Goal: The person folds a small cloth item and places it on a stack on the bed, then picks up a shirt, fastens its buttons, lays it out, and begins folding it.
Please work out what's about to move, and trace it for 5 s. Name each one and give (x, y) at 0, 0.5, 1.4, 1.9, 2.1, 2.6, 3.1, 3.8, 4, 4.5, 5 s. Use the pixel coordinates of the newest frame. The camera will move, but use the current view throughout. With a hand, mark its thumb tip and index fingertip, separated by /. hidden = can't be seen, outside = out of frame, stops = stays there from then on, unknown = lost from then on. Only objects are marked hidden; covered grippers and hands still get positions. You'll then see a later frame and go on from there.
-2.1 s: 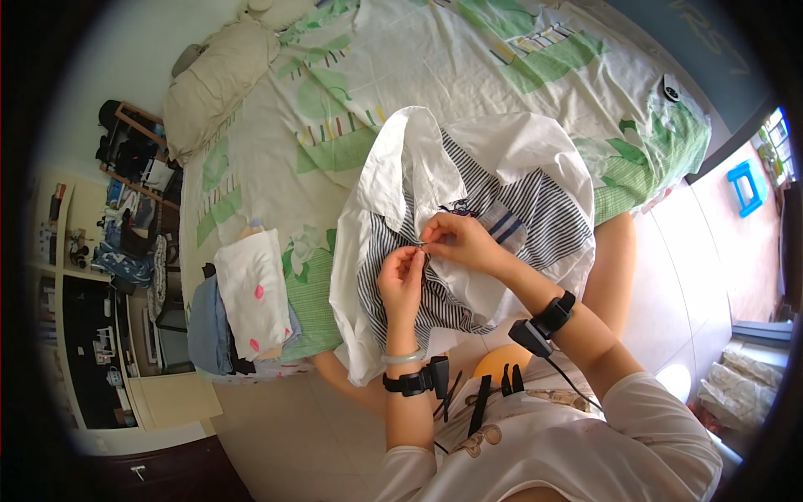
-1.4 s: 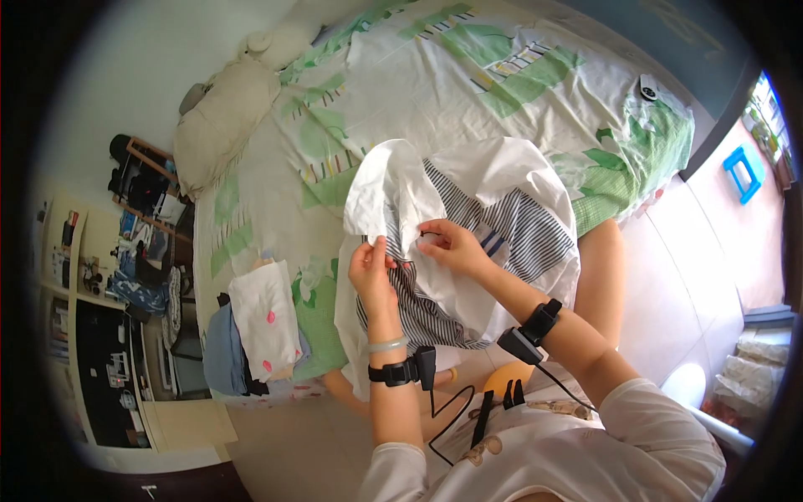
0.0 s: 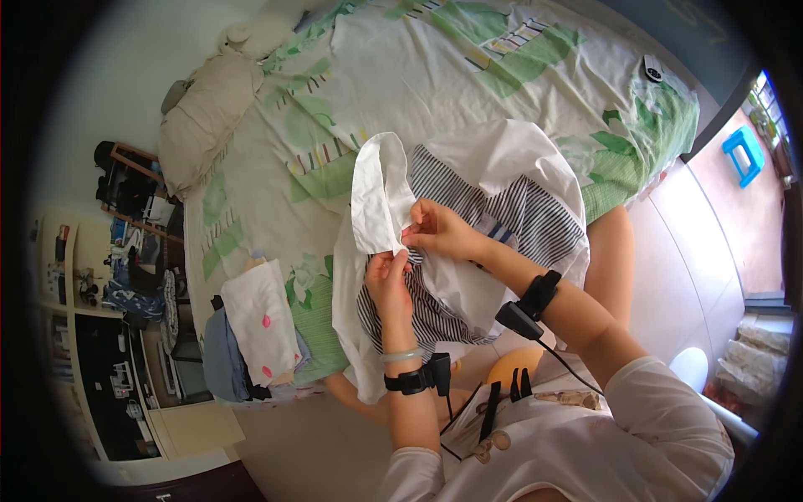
white and striped button shirt: (458, 257) (455, 263) (457, 266) (458, 271) (458, 270) (457, 266) (457, 265) (459, 272) stops
right hand: (407, 240)/(416, 232) (409, 251)/(402, 243) (409, 251)/(404, 245) (412, 251)/(409, 240) (413, 252)/(410, 241) (409, 252)/(406, 246) (410, 252)/(404, 248) (410, 254)/(405, 247) (409, 259)/(407, 250) (409, 248)/(409, 238) (411, 245)/(416, 223)

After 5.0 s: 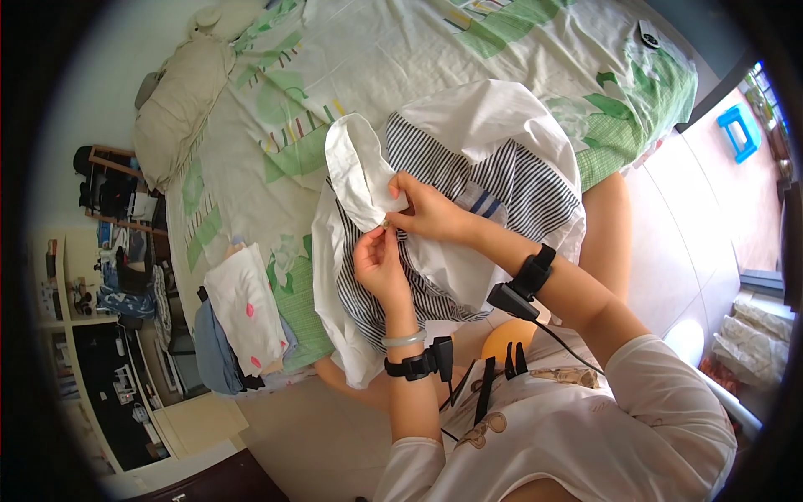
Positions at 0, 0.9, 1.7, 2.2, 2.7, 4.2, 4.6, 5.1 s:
white and striped button shirt: (445, 246) (444, 246) (438, 228) (422, 241) (435, 243) (427, 238) (441, 250) (447, 250)
left hand: (388, 229)/(381, 228) (379, 229)/(376, 226) (346, 240)/(357, 235) (313, 244)/(325, 231) (368, 271)/(372, 262) (274, 250)/(267, 248) (330, 305)/(322, 302) (321, 315)/(315, 313)
right hand: (390, 220)/(395, 196) (387, 231)/(389, 203) (415, 298)/(397, 275) (446, 253)/(437, 221) (477, 176)/(466, 140) (511, 135)/(493, 109) (530, 163)/(504, 138) (491, 167)/(489, 153)

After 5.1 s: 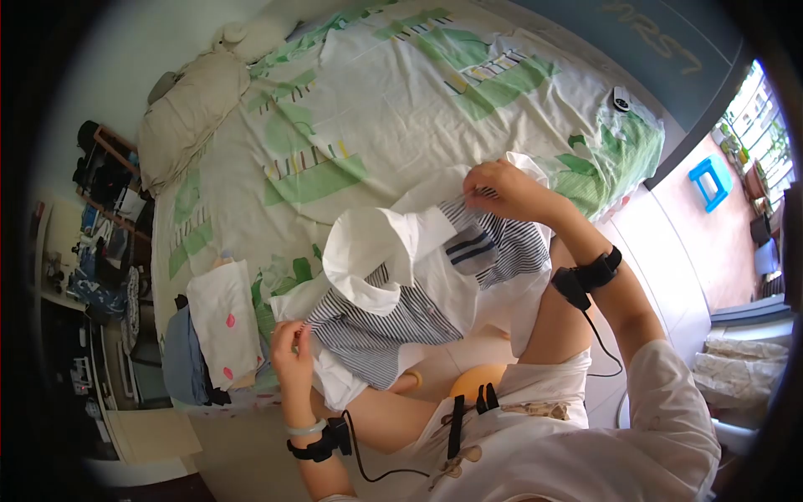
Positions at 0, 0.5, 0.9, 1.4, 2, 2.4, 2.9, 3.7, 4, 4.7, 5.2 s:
white and striped button shirt: (429, 276) (390, 257) (388, 249) (427, 279) (427, 280) (429, 292) (431, 295) (434, 296) (435, 297) (444, 293) (444, 289)
left hand: (306, 329)/(301, 326) (157, 301)/(152, 290) (160, 306)/(157, 294) (325, 304)/(319, 298) (342, 247)/(349, 264) (345, 279)/(353, 285) (354, 291)/(359, 287) (333, 283)/(349, 266) (336, 291)/(345, 272) (353, 278)/(358, 249) (393, 249)/(398, 233)
right hand: (472, 208)/(471, 198) (480, 80)/(475, 58) (504, 103)/(532, 75) (495, 220)/(483, 193) (398, 201)/(420, 199) (444, 236)/(449, 231) (452, 235)/(449, 235) (456, 254)/(461, 248) (463, 245)/(460, 248) (466, 236)/(458, 229) (454, 244)/(444, 236)

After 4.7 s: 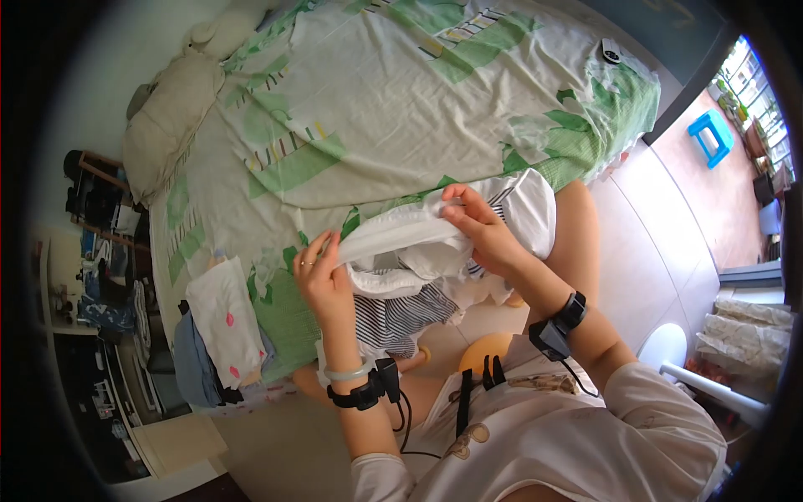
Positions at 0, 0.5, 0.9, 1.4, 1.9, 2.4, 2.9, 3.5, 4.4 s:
white and striped button shirt: (433, 270) (432, 267) (426, 271) (425, 269) (417, 268) (411, 256) (418, 255) (419, 256) (427, 272)
left hand: (338, 264)/(338, 233) (373, 229)/(376, 212) (352, 223)/(355, 207) (350, 209)/(350, 198) (336, 199)/(334, 195) (339, 195)/(336, 193) (321, 206)/(324, 183) (333, 232)/(338, 226) (372, 269)/(364, 265)
right hand: (450, 207)/(441, 201) (438, 217)/(427, 209) (437, 241)/(448, 216) (434, 250)/(439, 245) (429, 257)/(432, 249) (405, 291)/(411, 281) (422, 282)/(417, 276) (427, 289)/(418, 280) (420, 235)/(400, 235)

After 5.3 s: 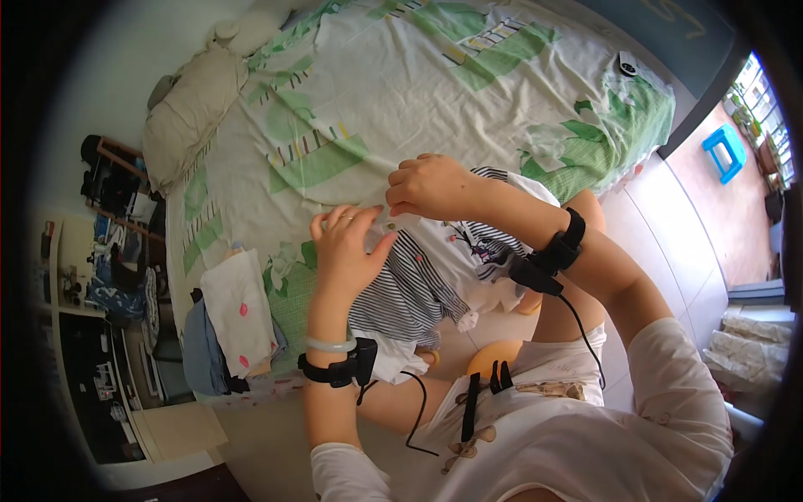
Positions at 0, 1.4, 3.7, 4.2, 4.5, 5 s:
white and striped button shirt: (433, 257) (418, 272) hidden (355, 107) (352, 114) (348, 125)
left hand: (387, 227)/(373, 220) (302, 299)/(300, 293) unknown
right hand: (398, 216)/(406, 205) (488, 163)/(487, 165) unknown

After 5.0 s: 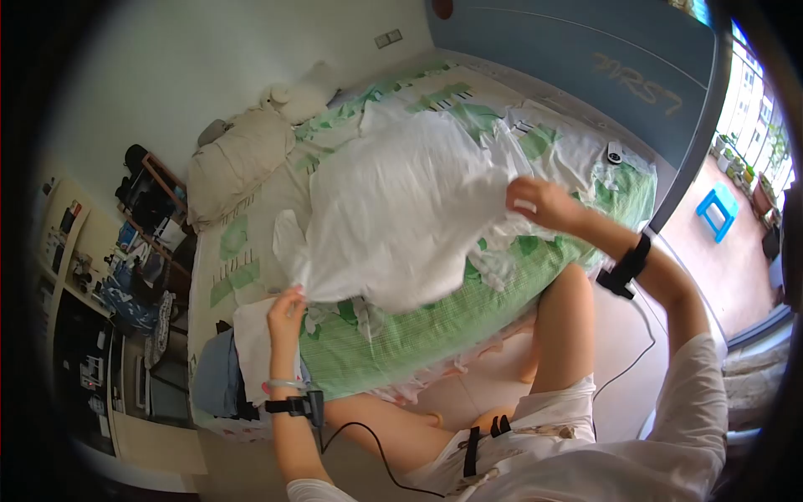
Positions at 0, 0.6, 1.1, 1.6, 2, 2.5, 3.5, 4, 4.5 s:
white and striped button shirt: (399, 207) (408, 223) (407, 228) (413, 235) (415, 237) (416, 247) stops
left hand: (300, 304)/(299, 299) (371, 329)/(368, 312) (380, 322)/(383, 320) (426, 349)/(421, 327) (411, 337)/(413, 315) (407, 338)/(382, 324) (417, 339)/(410, 340) (412, 336)/(404, 331) (425, 340)/(427, 330)
right hand: (516, 209)/(514, 204) (505, 276)/(489, 270) (479, 285)/(472, 277) (478, 327)/(456, 314) (477, 313)/(454, 304) (474, 319)/(463, 300) (461, 315)/(465, 312) (461, 312)/(462, 307) (467, 330)/(454, 325)

